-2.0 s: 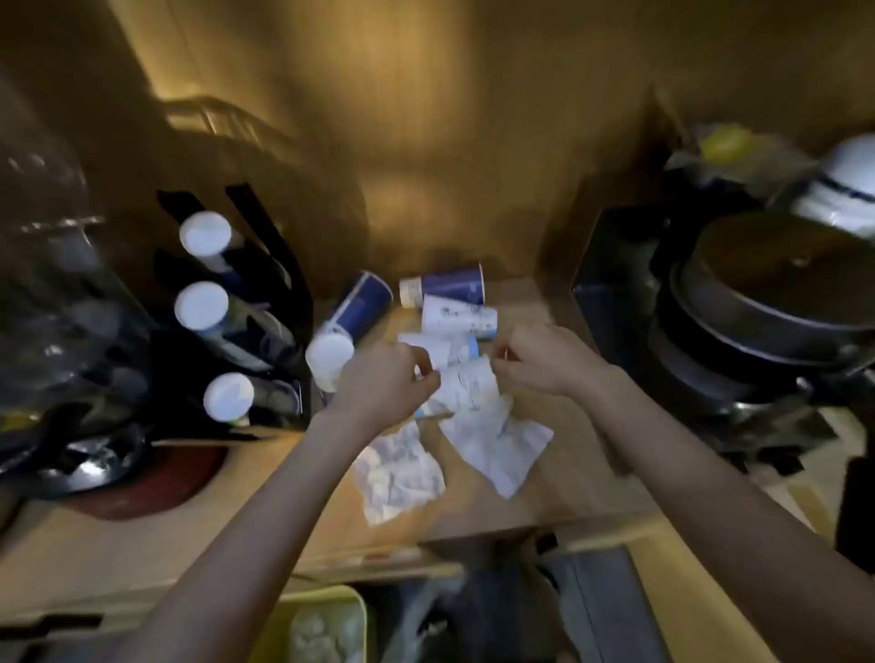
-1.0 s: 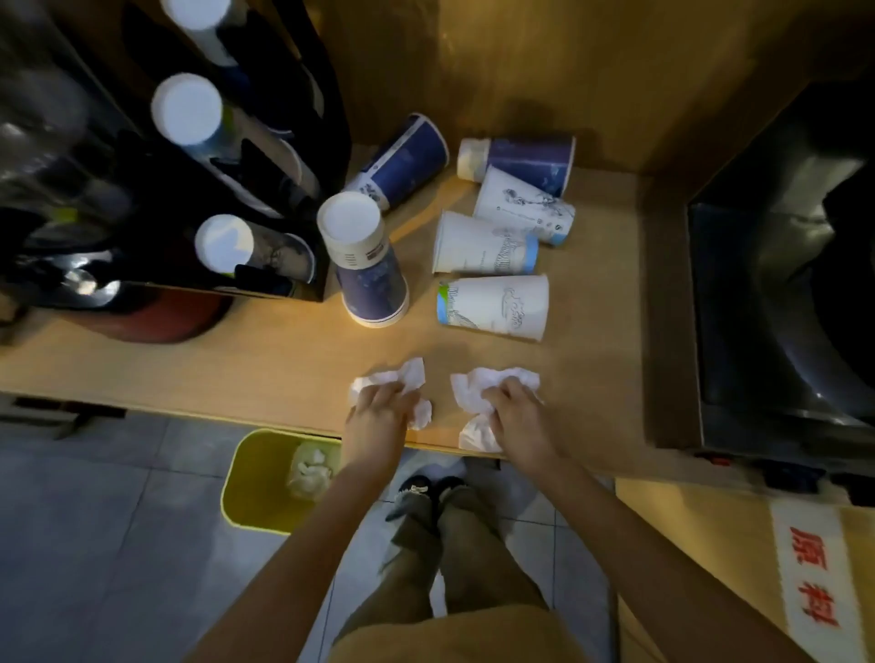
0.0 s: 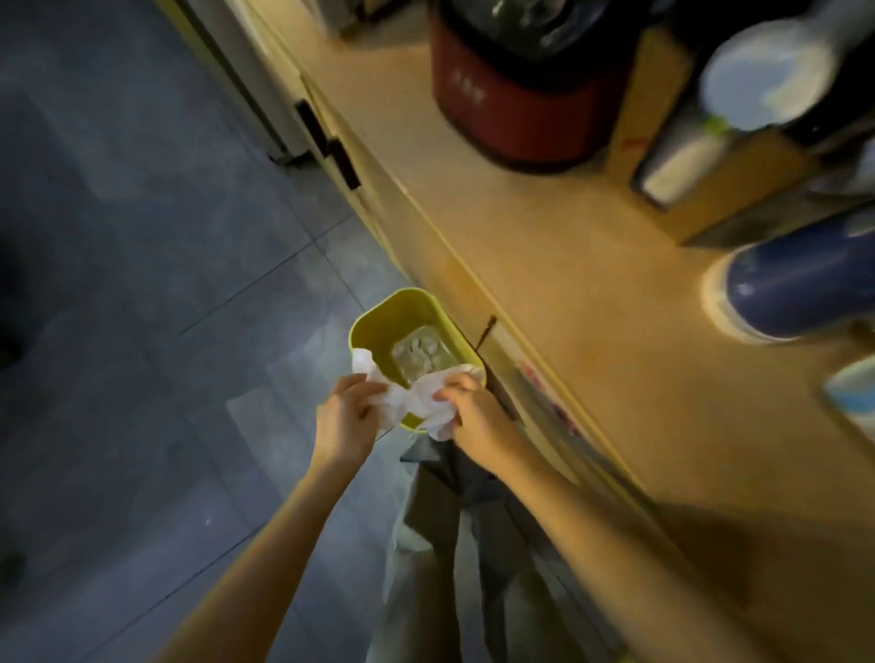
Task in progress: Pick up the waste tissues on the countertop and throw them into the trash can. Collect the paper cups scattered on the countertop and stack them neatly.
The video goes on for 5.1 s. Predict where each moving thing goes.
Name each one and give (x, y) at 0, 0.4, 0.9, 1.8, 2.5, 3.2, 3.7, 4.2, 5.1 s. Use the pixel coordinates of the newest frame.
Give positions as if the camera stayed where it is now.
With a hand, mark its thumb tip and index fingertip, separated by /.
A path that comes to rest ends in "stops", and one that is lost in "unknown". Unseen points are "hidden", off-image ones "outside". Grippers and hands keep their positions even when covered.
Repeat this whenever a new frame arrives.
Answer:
crumpled white tissue: (379, 390) (399, 380) (409, 374) (419, 354) hidden hidden hidden hidden hidden
crumpled white tissue: (440, 398) (437, 380) (435, 368) (438, 345) hidden hidden hidden hidden hidden
white paper cup with green and blue base: (856, 394) (856, 394) (856, 394) (856, 394) outside (817, 417) outside outside outside
left hand: (363, 404)/(380, 388) (388, 381)/(403, 379) (414, 394)/(418, 387) (508, 233)/(494, 258) outside outside outside outside outside
right hand: (455, 414)/(436, 394) (442, 389)/(440, 381) (446, 385)/(439, 377) (527, 249)/(518, 243) outside outside outside outside outside

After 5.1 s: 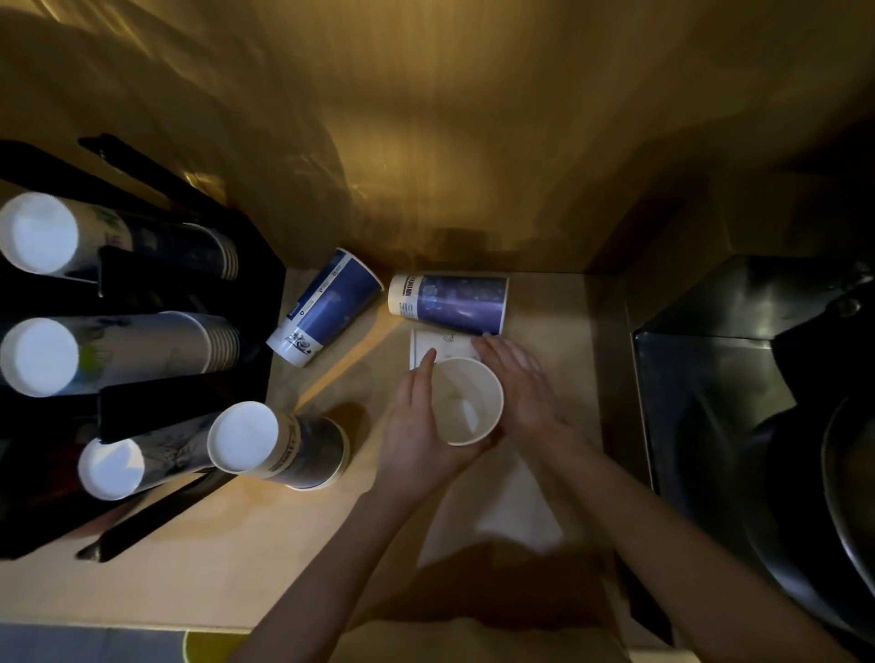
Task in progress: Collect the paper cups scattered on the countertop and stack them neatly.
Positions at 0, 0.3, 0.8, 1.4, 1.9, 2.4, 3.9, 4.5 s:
white paper cup with green and blue base: (458, 417) (460, 418) (463, 412) (465, 435) (456, 435) (514, 418) (581, 413) (581, 413)
white paper cup with dark ink drawing: (444, 346) (461, 349) (506, 305) (477, 380) (458, 403) (519, 396) (589, 409) (589, 409)
blue paper cup: (325, 306) (325, 306) (325, 306) (325, 306) (325, 306) (325, 306) (335, 289) (352, 283)
left hand: (499, 438)/(429, 343) (496, 441)/(437, 352) (492, 439)/(437, 354) (503, 450)/(447, 365) (496, 445)/(435, 369) (537, 456)/(502, 356) (377, 308)/(331, 258) (372, 302)/(338, 250)
right hand: (472, 386)/(476, 331) (488, 385)/(491, 339) (523, 358)/(542, 284) (446, 461)/(498, 370) (440, 459)/(486, 367) (520, 438)/(539, 373) (500, 268)/(515, 327) (493, 267)/(507, 289)

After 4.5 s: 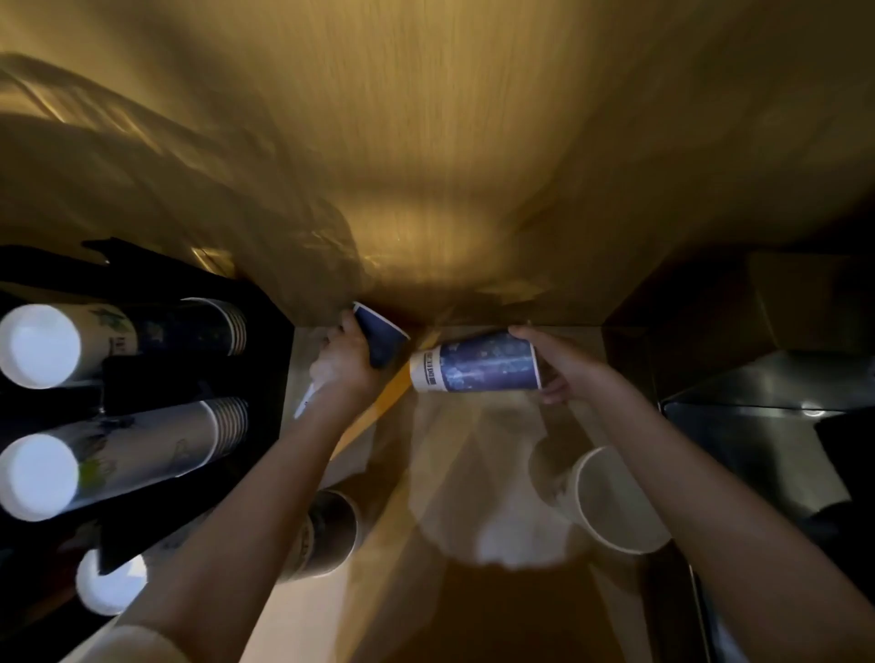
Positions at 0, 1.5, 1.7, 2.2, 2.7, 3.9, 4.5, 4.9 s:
blue paper cup: (362, 349) (448, 515) (450, 520) (453, 540) (450, 574) (452, 581) stops
blue paper cup: (477, 364) (456, 495) (457, 488) (458, 472) (447, 494) (466, 495) stops
blue paper cup: (289, 549) (289, 549) (289, 549) (289, 549) (289, 549) (322, 451) (393, 590) (522, 499)
left hand: (383, 367)/(348, 313) (485, 537)/(429, 458) (483, 536)/(431, 461) (482, 538)/(431, 461) (408, 582)/(404, 547) (222, 467)/(254, 421) (368, 641)/(309, 490) (251, 582)/(273, 540)
right hand: (509, 331)/(524, 350) (438, 558)/(467, 425) (440, 546)/(468, 440) (437, 549)/(471, 435) (415, 535)/(441, 437) (394, 445)/(412, 339) (383, 642)/(366, 477) (460, 538)/(422, 458)

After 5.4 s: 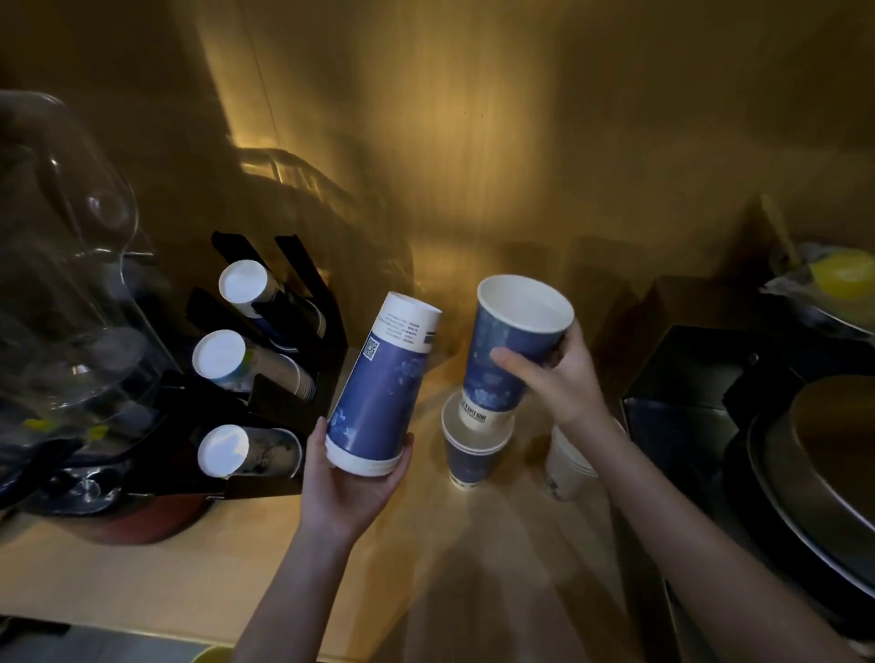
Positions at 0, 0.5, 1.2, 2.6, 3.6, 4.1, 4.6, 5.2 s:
white paper cup with green and blue base: (574, 462) (574, 462) (574, 462) (574, 462) (574, 462) (574, 462) (587, 466) (594, 473)
blue paper cup: (509, 349) (474, 422) hidden (461, 439) hidden hidden hidden hidden
blue paper cup: (383, 384) (401, 395) (464, 405) (472, 400) (471, 423) stops
white paper cup with green and blue base: hidden hidden hidden (372, 406) (500, 393) (604, 381) (612, 430) hidden
white paper cup with dark ink drawing: hidden hidden hidden hidden (441, 386) (576, 327) (623, 399) (609, 446)
left hand: (336, 411)/(372, 404) (353, 421)/(374, 422) (436, 412)/(380, 375) (336, 426)/(370, 440) (456, 373)/(425, 338) (628, 350)/(582, 277) (648, 435)/(633, 363) (628, 492)/(616, 414)
right hand: (488, 356)/(532, 305) (462, 450)/(495, 386) (430, 447)/(424, 375) (456, 435)/(493, 361) (498, 437)/(503, 354) (563, 414)/(612, 341) (567, 449)/(615, 396) (575, 495)/(608, 444)

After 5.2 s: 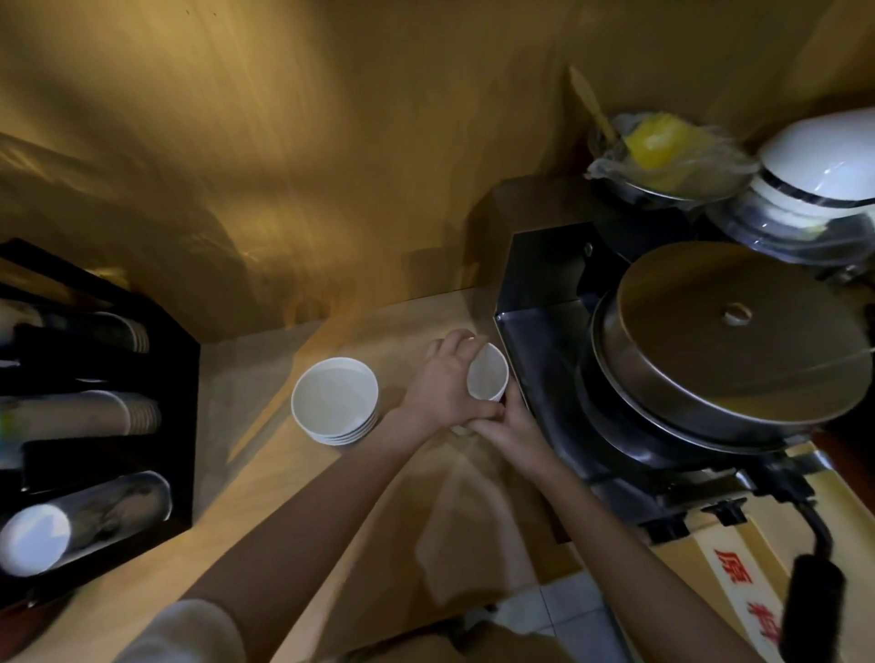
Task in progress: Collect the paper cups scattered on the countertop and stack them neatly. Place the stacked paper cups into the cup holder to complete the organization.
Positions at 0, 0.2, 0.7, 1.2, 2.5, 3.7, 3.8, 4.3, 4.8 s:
white paper cup with green and blue base: (474, 403) (484, 403) (469, 365) (244, 331) outside (59, 528) (32, 539) stops
blue paper cup: (339, 414) (339, 414) (339, 414) (339, 414) (339, 414) (339, 414) (339, 414) (339, 414) (357, 406)
blue paper cup: (335, 396) (335, 396) (335, 396) (335, 396) (335, 396) (335, 396) (335, 396) (335, 396) (359, 392)
white paper cup with dark ink drawing: (484, 372) (487, 375) (454, 331) (184, 417) hidden hidden hidden hidden hidden
left hand: (506, 413)/(484, 338) (497, 414)/(485, 339) (489, 371)/(445, 272) (269, 419)/(137, 360) outside (22, 518)/(13, 494) outside (326, 420)/(308, 339) (375, 433)/(336, 337)
right hand: (464, 428)/(484, 369) (473, 430)/(476, 397) (485, 367)/(445, 384) (242, 354)/(206, 362) outside/(26, 498) (103, 499)/(103, 487) (130, 459)/(132, 456) (397, 356)/(389, 349) (386, 457)/(373, 460)

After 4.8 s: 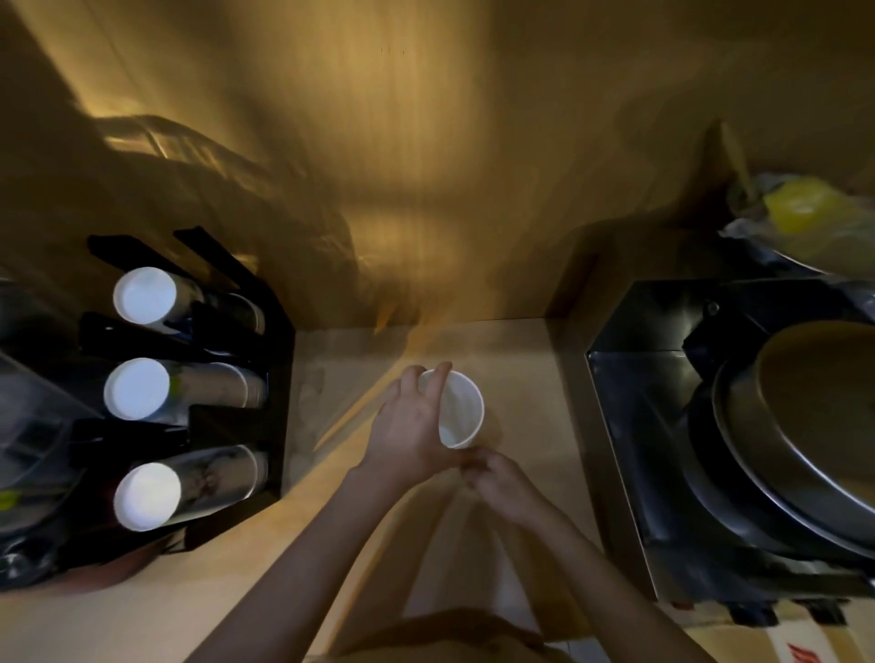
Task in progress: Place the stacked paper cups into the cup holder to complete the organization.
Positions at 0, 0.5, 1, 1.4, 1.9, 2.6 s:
blue paper cup: (451, 421) (412, 356) (243, 279) (145, 180) (152, 255) (174, 281)
blue paper cup: (453, 407) (406, 409) hidden hidden hidden hidden
left hand: (472, 452)/(446, 354) (448, 435)/(384, 361) (286, 408)/(188, 303) (157, 307)/(23, 195) (130, 285)/(67, 192) (159, 261)/(154, 240)
right hand: (466, 474)/(453, 474) (427, 360)/(393, 372) (228, 381)/(259, 283) (79, 268)/(131, 198) (113, 317)/(166, 265) (156, 326)/(166, 278)

